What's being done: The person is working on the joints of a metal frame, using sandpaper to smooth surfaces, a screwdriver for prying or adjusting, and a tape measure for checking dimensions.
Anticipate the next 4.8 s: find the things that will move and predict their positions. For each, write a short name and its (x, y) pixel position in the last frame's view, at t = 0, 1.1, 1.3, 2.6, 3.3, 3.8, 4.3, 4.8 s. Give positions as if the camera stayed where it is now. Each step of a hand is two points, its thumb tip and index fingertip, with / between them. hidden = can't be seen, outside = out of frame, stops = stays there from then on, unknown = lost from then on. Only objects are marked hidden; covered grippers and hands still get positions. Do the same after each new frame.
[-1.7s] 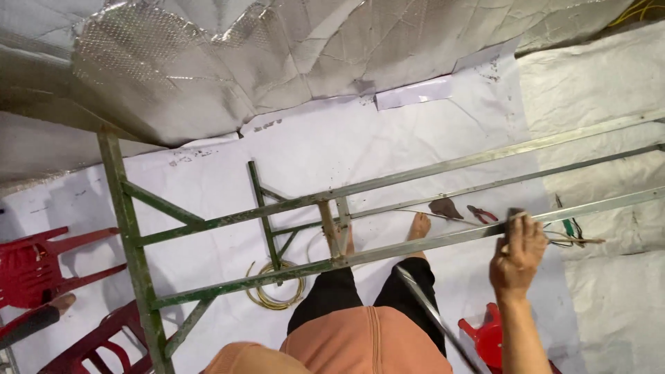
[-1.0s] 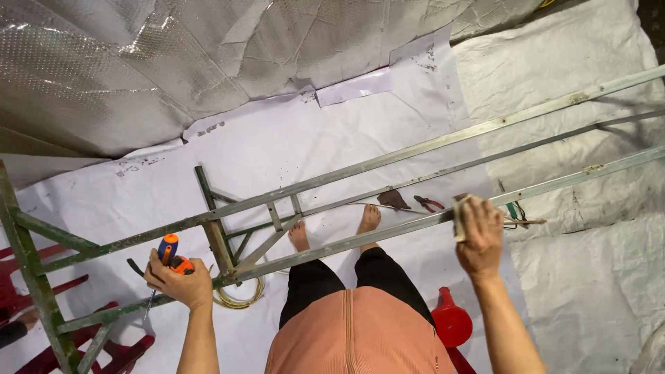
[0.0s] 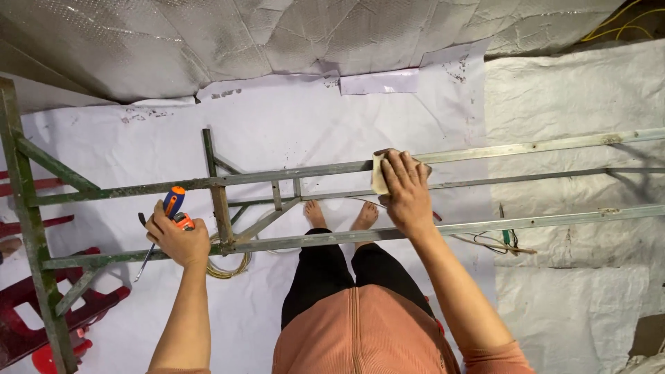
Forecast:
folded sandpaper sheet: (382, 171) (421, 146) (351, 169) (446, 220) (493, 216) (597, 206) (505, 226) (455, 159)
blue and orange screwdriver: (168, 211) (169, 206) (172, 206) (169, 203) (252, 207) (278, 195) (261, 193) (262, 196)
orange tape measure: (183, 223) (180, 221) (182, 223) (175, 222) (259, 226) (287, 213) (271, 208) (273, 210)
left hand: (193, 223)/(160, 202) (189, 221)/(162, 197) (189, 221)/(164, 197) (187, 221)/(163, 195) (264, 214)/(249, 196) (290, 207)/(277, 184) (276, 209)/(258, 185) (279, 212)/(259, 186)
right hand: (398, 188)/(393, 155) (403, 169)/(403, 142) (364, 183)/(360, 152) (426, 236)/(432, 214) (487, 230)/(490, 209) (567, 221)/(581, 198) (515, 231)/(518, 212) (479, 171)/(473, 141)

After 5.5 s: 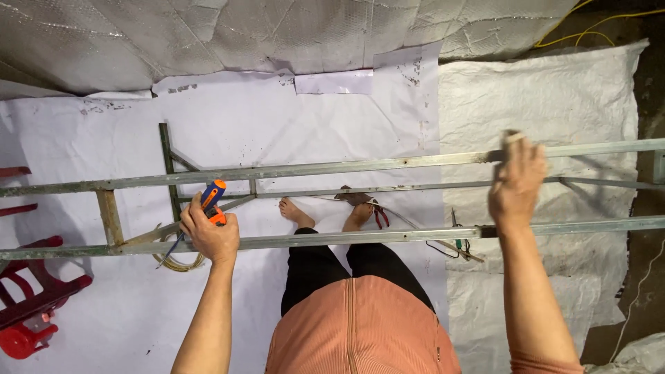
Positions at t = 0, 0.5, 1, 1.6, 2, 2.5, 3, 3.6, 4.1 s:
folded sandpaper sheet: (510, 143) (556, 143) (538, 151) (537, 146) (551, 145) (543, 157) (462, 177) (444, 153) (339, 180)
blue and orange screwdriver: (206, 203) (208, 204) (209, 204) (211, 205) (211, 205) (209, 205) (211, 203) (219, 203) (225, 200)
orange tape measure: (217, 216) (219, 218) (219, 218) (221, 220) (221, 220) (220, 219) (222, 218) (230, 217) (235, 217)
left hand: (223, 218)/(200, 194) (224, 220)/(202, 196) (224, 219)/(203, 197) (228, 220)/(204, 197) (227, 220)/(205, 198) (226, 221)/(204, 197) (229, 221)/(206, 196) (236, 220)/(212, 196) (243, 219)/(221, 194)
right hand: (504, 163)/(513, 140) (553, 153)/(553, 148) (543, 162)/(548, 153) (529, 156)/(535, 148) (540, 161)/(540, 150) (534, 178)/(541, 147) (485, 190)/(473, 149) (436, 183)/(434, 144) (356, 202)/(344, 166)

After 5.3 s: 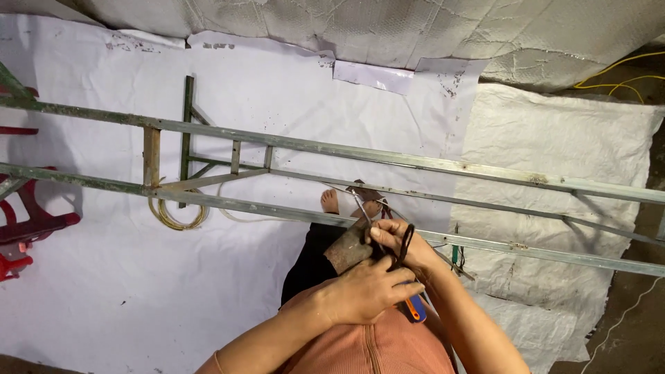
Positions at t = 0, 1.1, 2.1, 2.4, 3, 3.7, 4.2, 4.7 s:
folded sandpaper sheet: (348, 247) (358, 214) (287, 180) (288, 181) (289, 179) (293, 178) stops
blue and orange screwdriver: (407, 296) (413, 265) (512, 244) (499, 234) (498, 225) stops
orange tape measure: hidden (327, 213) (274, 197) (271, 198) (272, 198) (276, 197) stops
left hand: (388, 296)/(418, 286) (352, 217)/(344, 213) (281, 186)/(276, 198) (287, 186)/(281, 198) (289, 185)/(283, 196) (293, 184)/(287, 195) stops
right hand: (371, 232)/(373, 244) (371, 241)/(376, 244) (463, 197)/(448, 178) (450, 194)/(429, 178) (445, 186)/(430, 178) (451, 192)/(434, 175) (450, 191)/(432, 175) (445, 190)/(431, 172)

